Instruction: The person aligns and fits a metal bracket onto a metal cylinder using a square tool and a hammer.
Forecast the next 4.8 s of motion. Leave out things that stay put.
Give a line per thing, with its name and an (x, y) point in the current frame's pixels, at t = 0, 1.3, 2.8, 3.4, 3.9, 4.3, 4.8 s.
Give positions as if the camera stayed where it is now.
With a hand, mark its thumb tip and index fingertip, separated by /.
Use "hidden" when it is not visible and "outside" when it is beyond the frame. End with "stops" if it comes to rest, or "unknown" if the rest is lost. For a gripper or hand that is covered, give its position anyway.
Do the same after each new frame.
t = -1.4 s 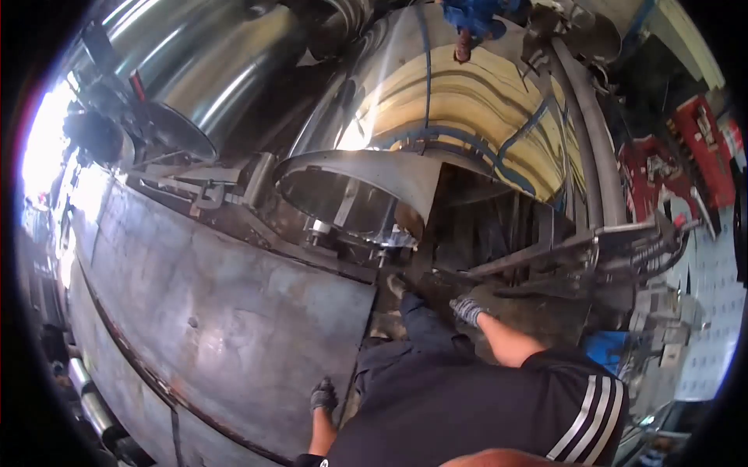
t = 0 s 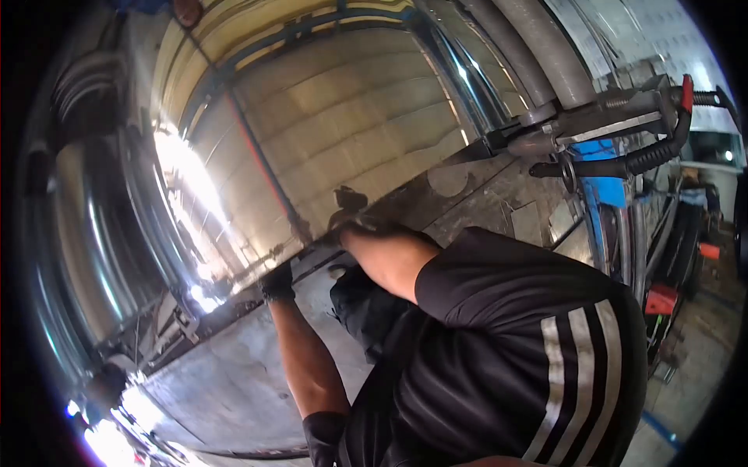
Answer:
left hand: (287, 251)/(277, 251) (276, 261)/(276, 250) (284, 315)/(278, 311) (199, 313)/(187, 307) (178, 287)/(174, 276) (403, 328)/(388, 318) (550, 271)/(540, 262)
right hand: (329, 228)/(337, 232) (303, 232)/(302, 222) (330, 227)/(336, 227) (335, 225)/(341, 227) (446, 267)/(441, 276) (440, 296)/(439, 296) (512, 279)/(507, 281)

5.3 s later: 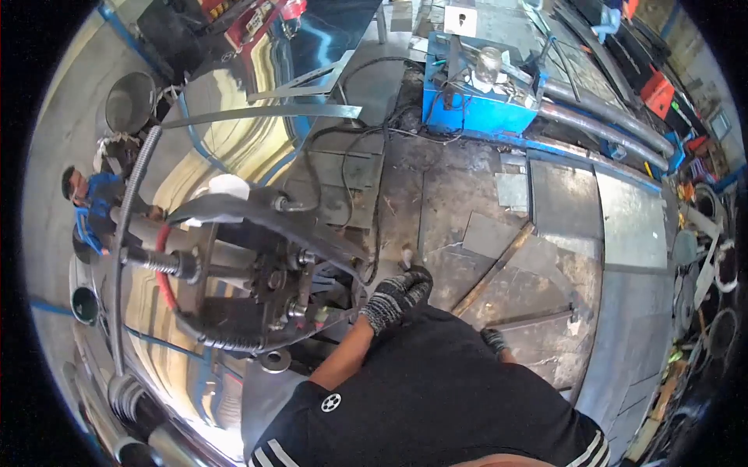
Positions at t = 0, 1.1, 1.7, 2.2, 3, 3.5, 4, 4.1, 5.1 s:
left hand: (424, 289)/(423, 280) (404, 102)/(401, 105) (392, 84)/(383, 81) (362, 76)/(353, 79) (337, 82)/(334, 90) (333, 84)/(337, 87) (331, 83)/(336, 86) (331, 87)/(336, 88) (332, 91)/(335, 94)
right hand: (478, 334)/(479, 334) (477, 146)/(474, 146) (396, 84)/(393, 84) (352, 51)/(337, 48) (352, 54)/(339, 57) stops

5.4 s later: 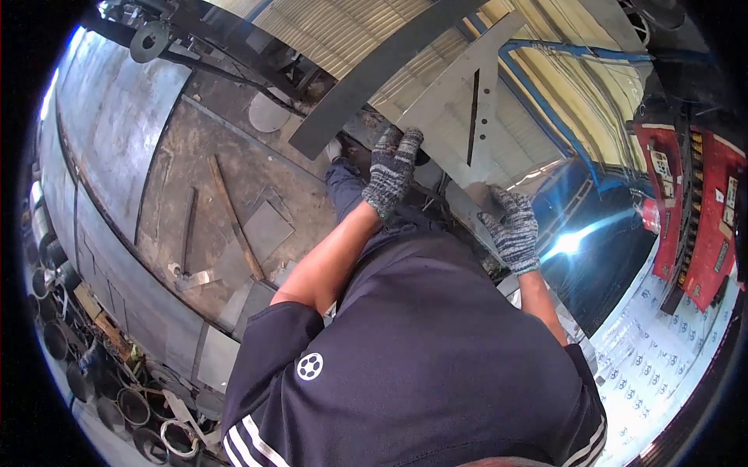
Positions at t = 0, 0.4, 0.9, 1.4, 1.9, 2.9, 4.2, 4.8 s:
long flat metal straightedge: (392, 56) (392, 56) (392, 56) (392, 56) (392, 56) (392, 56) (477, 3) (445, 43)
left hand: (418, 135)/(420, 140) (417, 133)/(420, 136) (413, 156)/(415, 136) (407, 152)/(414, 132) (405, 148)/(415, 131) (412, 132)/(412, 137) (333, 107)/(341, 108) (356, 124)/(364, 122)
right hand: (485, 217)/(494, 190) (486, 218)/(494, 190) (517, 228)/(529, 207) (498, 226)/(512, 206) (500, 225)/(511, 206) (486, 195)/(497, 144) (490, 179)/(494, 140) (484, 191)/(493, 140)

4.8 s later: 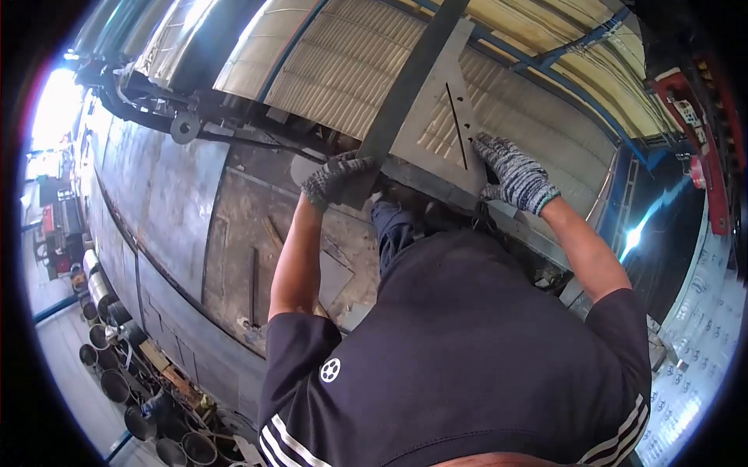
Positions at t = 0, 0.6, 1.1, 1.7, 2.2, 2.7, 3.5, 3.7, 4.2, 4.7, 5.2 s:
long flat metal straightedge: (415, 72) (416, 67) (415, 73) (436, 41) (421, 58) (408, 73) (410, 79) (411, 83) (418, 71) (430, 74) (439, 53)
left hand: (363, 164)/(371, 160) (366, 161)/(374, 156) (365, 162)/(374, 157) (366, 163)/(378, 162) (370, 172)/(376, 164) (366, 166)/(374, 160) (365, 173)/(374, 171) (364, 166)/(375, 164) (349, 155)/(373, 156) (355, 165)/(371, 154) (321, 140)/(337, 129)

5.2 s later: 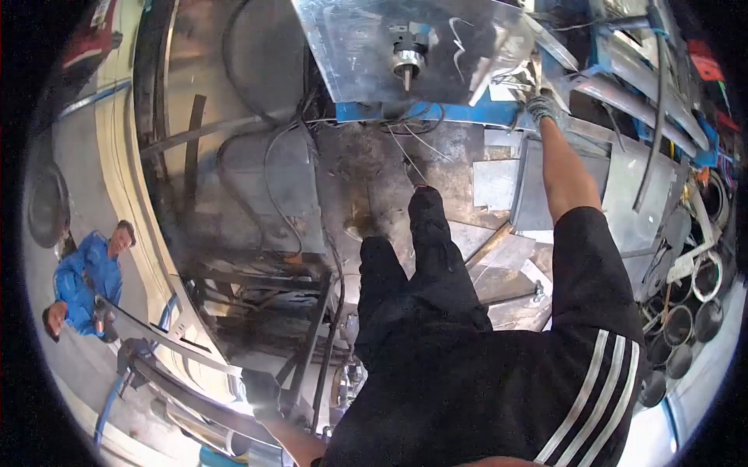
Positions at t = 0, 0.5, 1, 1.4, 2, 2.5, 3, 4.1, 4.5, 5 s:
triangular metal set square: (196, 329) (196, 329) (196, 329) (196, 329) (196, 329) (196, 329) (196, 329) (196, 329) (190, 338) (178, 315)
long flat metal straightedge: (175, 346) (174, 348) (176, 366) (187, 376) (181, 376) (184, 371) stops
silver locking pliers: (534, 72) (539, 102) (459, 217) (378, 362) (342, 407) (313, 399) (265, 409) stops
left hand: (267, 381)/(255, 374) (244, 376)/(255, 374) (238, 379)/(214, 381) (243, 388)/(213, 379) (238, 387)/(213, 377) (231, 387)/(216, 375) (230, 384)/(218, 374) (229, 390)/(219, 382) (279, 425)/(270, 420) (286, 440)/(279, 437)
right hand: (525, 91)/(538, 94) (545, 90)/(542, 91) (472, 232)/(464, 213) (355, 342)/(347, 331) (344, 411)/(342, 392) (317, 401)/(319, 390) (259, 402)/(264, 400) (244, 391)/(231, 380) (210, 363)/(203, 357) (211, 356)/(187, 340)

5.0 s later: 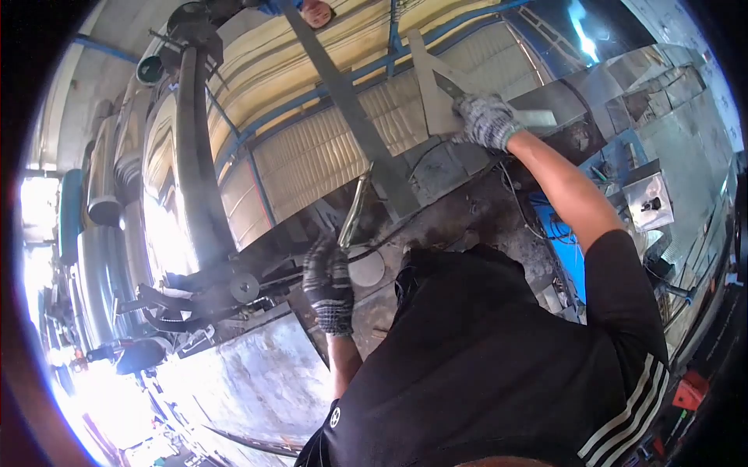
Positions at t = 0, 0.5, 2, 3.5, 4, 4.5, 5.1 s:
triangular metal set square: (450, 99) (450, 76) (460, 77) (619, 303) (652, 290) (637, 279) (633, 270)
left hand: (339, 255)/(331, 244) (405, 215)/(400, 194) (467, 138)/(462, 124) (470, 250)/(479, 244) (449, 263)/(450, 258) (439, 287)/(440, 282) (395, 300)/(400, 300)
right hand: (458, 139)/(462, 112) (510, 111)/(497, 73) (530, 92)/(517, 77) (570, 337)/(573, 342) (613, 311)/(618, 312) (594, 293)/(601, 296) (553, 281)/(551, 283)

